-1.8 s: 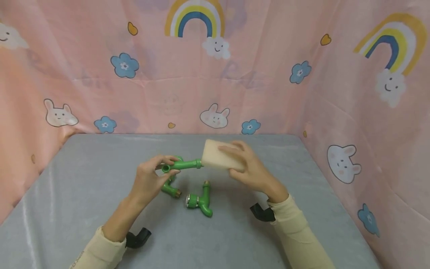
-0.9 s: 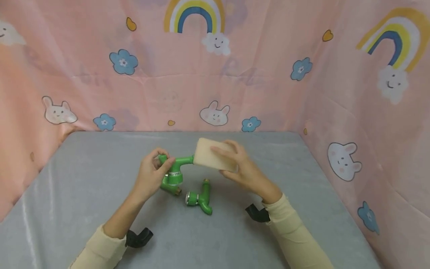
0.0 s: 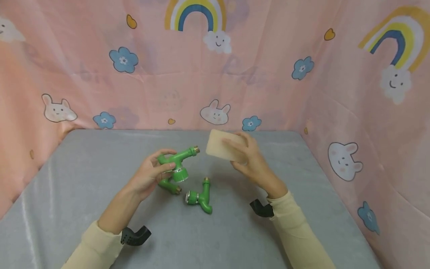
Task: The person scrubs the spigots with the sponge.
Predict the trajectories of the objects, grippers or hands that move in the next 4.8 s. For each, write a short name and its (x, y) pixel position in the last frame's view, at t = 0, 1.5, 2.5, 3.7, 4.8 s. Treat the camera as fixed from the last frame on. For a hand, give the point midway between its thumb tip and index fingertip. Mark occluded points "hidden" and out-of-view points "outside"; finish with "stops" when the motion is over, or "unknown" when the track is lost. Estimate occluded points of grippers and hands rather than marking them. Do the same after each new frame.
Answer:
green spigot: (177, 161) (193, 176) (167, 155) (176, 159) (175, 168)
beige sponge: (226, 146) (202, 163) (202, 158) (215, 150) (204, 157)
left hand: (184, 159) (198, 163) (162, 146) (177, 152) (185, 163)
right hand: (233, 152) (209, 171) (211, 162) (222, 154) (214, 160)

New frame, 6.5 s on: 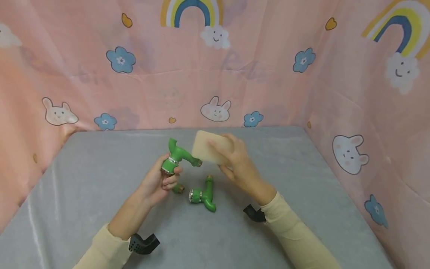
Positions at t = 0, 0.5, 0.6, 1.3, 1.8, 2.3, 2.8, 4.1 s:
green spigot: (177, 155) (165, 148) (164, 148) (173, 156) (172, 157) (156, 155) (145, 158) (146, 169)
beige sponge: (212, 149) (210, 152) (214, 148) (207, 152) (213, 151) (218, 148) (220, 150) (227, 159)
left hand: (182, 155) (172, 150) (171, 149) (178, 156) (176, 157) (162, 154) (151, 157) (151, 167)
right hand: (218, 155) (220, 156) (222, 153) (216, 157) (221, 154) (226, 151) (226, 152) (236, 160)

